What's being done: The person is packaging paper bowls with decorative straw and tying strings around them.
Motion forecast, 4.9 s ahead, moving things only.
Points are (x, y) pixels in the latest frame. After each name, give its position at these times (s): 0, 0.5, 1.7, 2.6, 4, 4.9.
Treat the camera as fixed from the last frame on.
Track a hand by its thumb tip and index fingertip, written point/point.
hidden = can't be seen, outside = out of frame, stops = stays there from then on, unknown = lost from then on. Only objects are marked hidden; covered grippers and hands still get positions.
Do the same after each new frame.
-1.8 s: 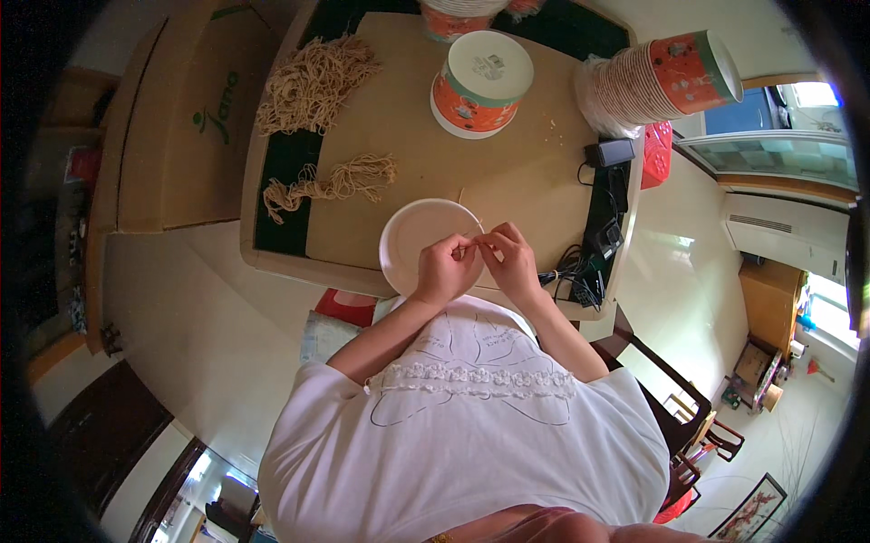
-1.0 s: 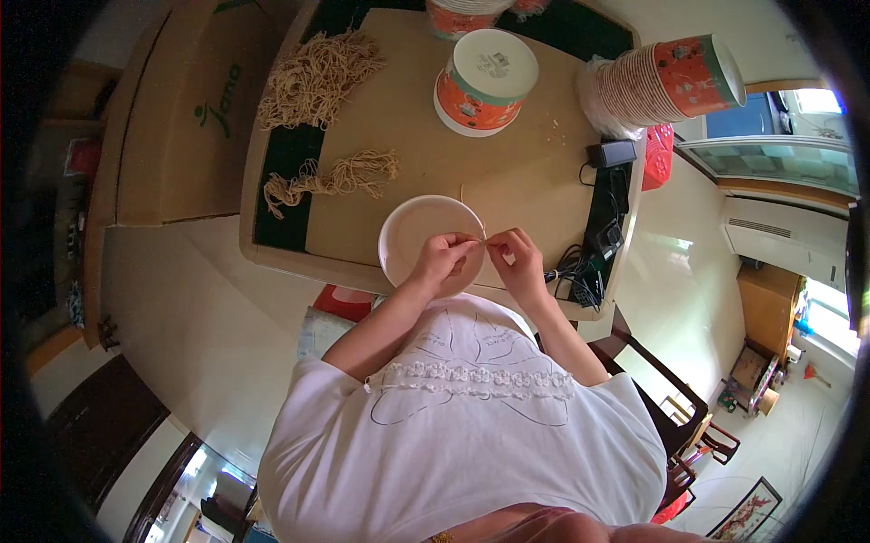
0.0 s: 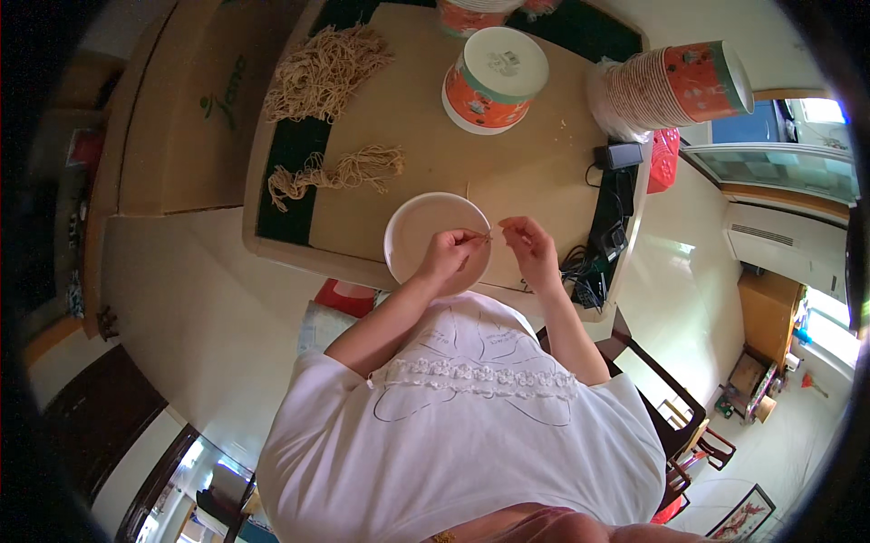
piece of tan twine: (488, 236) (489, 236) (484, 240) (482, 234) (475, 238) (469, 236)
left hand: (482, 238)/(484, 238) (481, 238)/(486, 240) (466, 251)/(460, 216) (474, 230)/(476, 227) (468, 237)/(468, 241) (459, 233)/(454, 220)
right hand: (504, 235)/(501, 229) (495, 243)/(495, 237) (500, 236)/(497, 215) (490, 250)/(487, 234) (490, 242)/(490, 236) (491, 241)/(491, 237)

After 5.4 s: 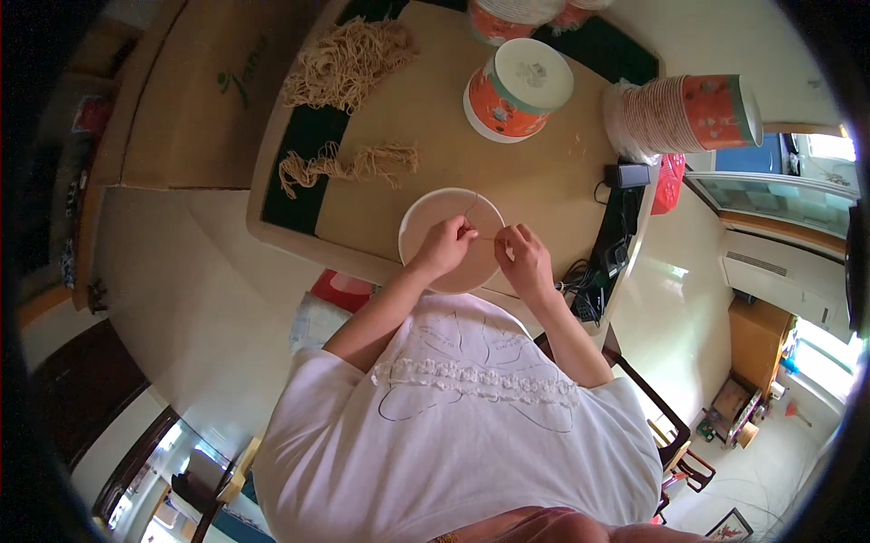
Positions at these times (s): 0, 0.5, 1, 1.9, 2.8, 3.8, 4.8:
orange paper bowl with white inside: (451, 240) (452, 240) (452, 234) (455, 238) (442, 244) (517, 191) (523, 185)
piece of tan twine: (485, 239) (492, 240) (487, 240) (492, 237) (484, 239) (475, 239) (530, 239)
left hand: (476, 235)/(471, 233) (485, 241)/(485, 237) (479, 238)/(479, 234) (477, 240)/(475, 238) (469, 232)/(469, 231) (455, 279)/(456, 285) (516, 232)/(528, 216)
right hand: (500, 244)/(502, 243) (501, 245)/(501, 240) (501, 245)/(502, 242) (503, 248)/(503, 238) (493, 247)/(501, 235) (535, 163)/(536, 151) (532, 252)/(534, 244)

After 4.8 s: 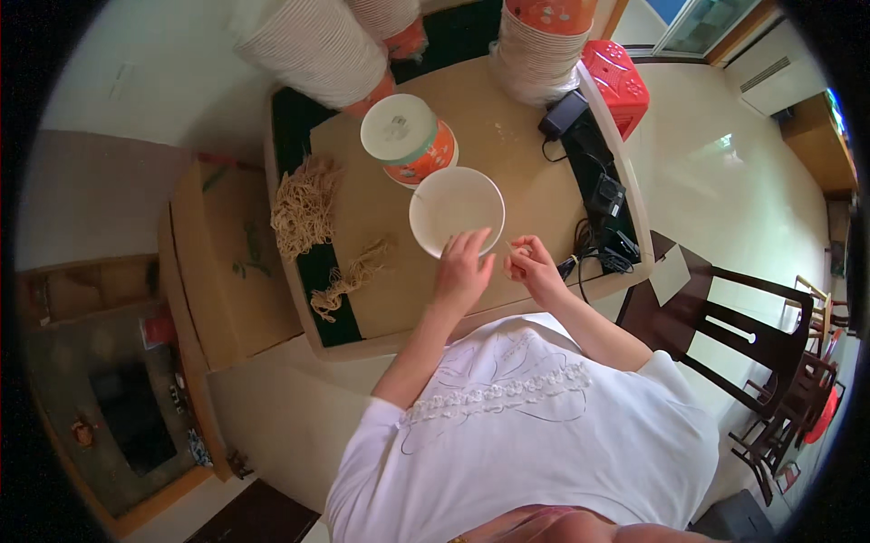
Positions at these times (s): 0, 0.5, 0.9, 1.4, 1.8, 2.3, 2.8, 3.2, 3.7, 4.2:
orange paper bowl with white inside: (457, 213) (459, 229) (439, 239) (438, 249) (456, 252) (460, 251) (460, 250) (462, 250) (461, 250) (455, 246)
piece of tan twine: (506, 244) (464, 241) (458, 252) (478, 254) (492, 261) (481, 241) (465, 245) (496, 244) (497, 246) (492, 240)
left hand: (480, 251)/(479, 232) (449, 253)/(447, 229) (455, 262)/(455, 242) (473, 258)/(477, 251) (483, 251)/(487, 250) (477, 242)/(474, 237) (501, 256)/(494, 257) (502, 253)/(495, 251) (494, 238)/(496, 245) (492, 240)/(491, 249)
right hand: (513, 254)/(513, 246) (470, 239)/(474, 234) (468, 256)/(472, 250) (485, 256)/(487, 250) (506, 272)/(503, 270) (489, 243)/(495, 238) (495, 236)/(497, 231) (502, 243)/(501, 239) (502, 252)/(502, 247) (500, 238)/(498, 234)

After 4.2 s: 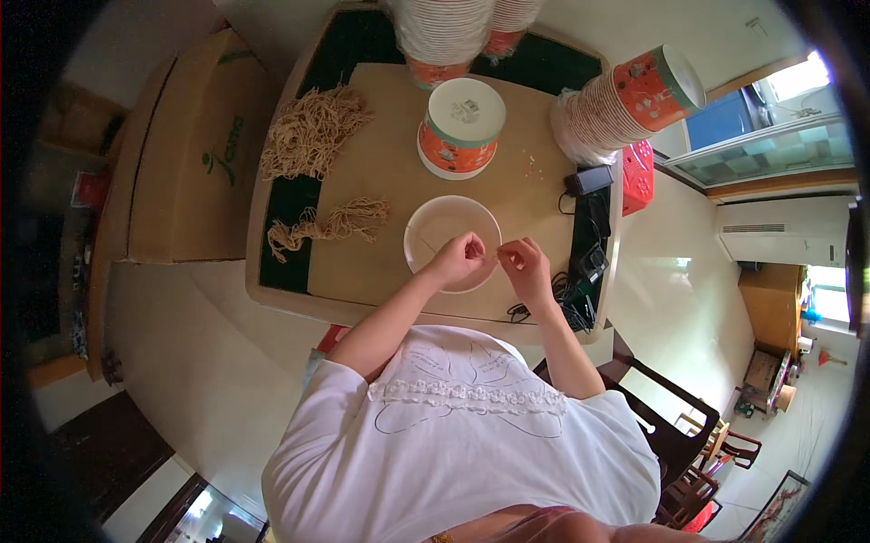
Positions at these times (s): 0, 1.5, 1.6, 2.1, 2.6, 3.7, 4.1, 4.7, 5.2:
piece of tan twine: (489, 254) (446, 251) (446, 251) (496, 253) (448, 247) (437, 241) (497, 252) stops
right hand: (501, 256)/(501, 252) (499, 253)/(500, 250) (500, 253)/(501, 250) (508, 247)/(511, 244) (510, 241)/(503, 233) (507, 246)/(510, 243) (503, 256)/(508, 252) stops

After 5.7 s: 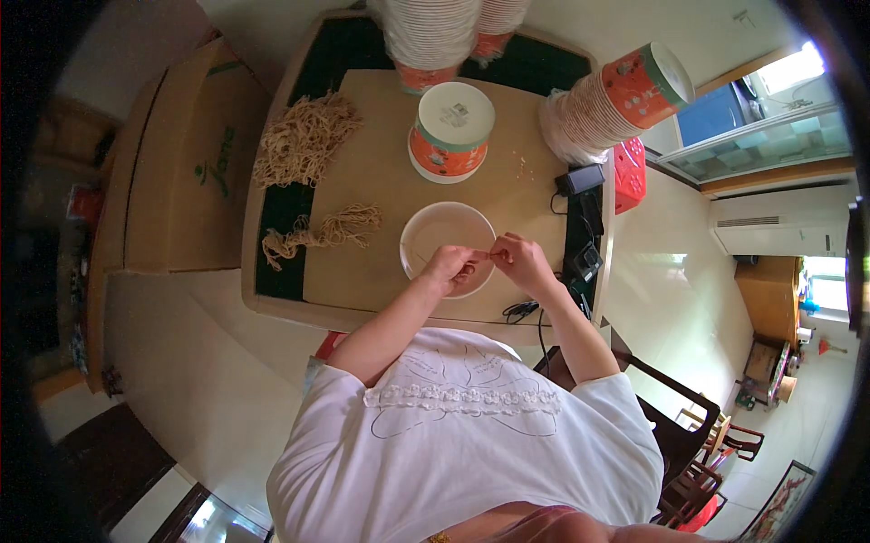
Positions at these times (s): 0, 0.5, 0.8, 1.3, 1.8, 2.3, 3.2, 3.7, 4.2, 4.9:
left hand: (481, 255)/(486, 256) (485, 259)/(487, 258) (482, 255)/(483, 254) (481, 255)/(486, 256) (483, 254)/(486, 254) (480, 251)/(482, 257) (479, 255)/(483, 260) (473, 249)/(471, 254) (469, 244)/(471, 248) (475, 254)/(479, 255)

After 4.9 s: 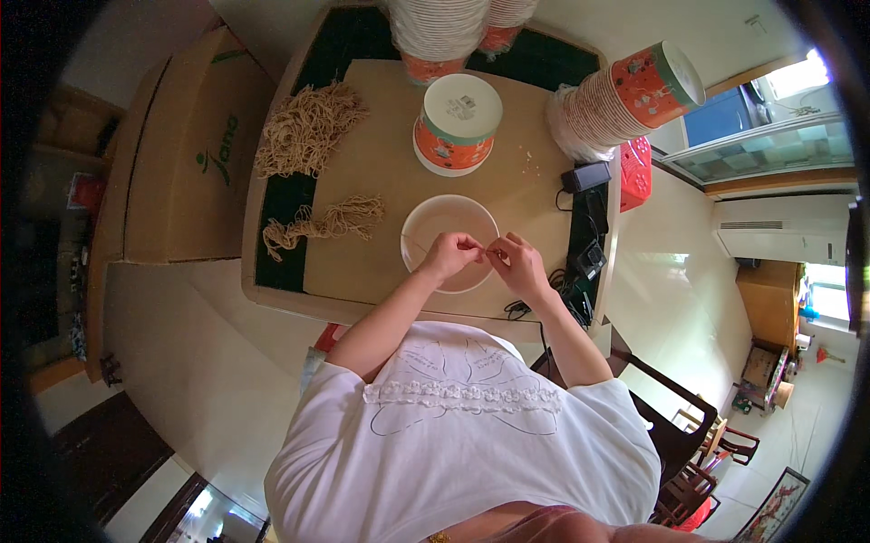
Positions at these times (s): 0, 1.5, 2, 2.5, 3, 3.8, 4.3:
orange paper bowl with white inside: (450, 243) (450, 245) (450, 244) (448, 245) (445, 244) (432, 254) (433, 250)
left hand: (479, 249)/(483, 250) (470, 249)/(474, 247) (468, 246)/(469, 237) (469, 245)/(465, 246) (463, 252)/(457, 252) (448, 250)/(448, 236) (459, 254)/(463, 249)
right hand: (493, 255)/(492, 253) (488, 257)/(489, 253) (491, 256)/(492, 253) (489, 259)/(491, 256) (487, 259)/(492, 238) (476, 263)/(488, 240) (477, 260)/(487, 243)

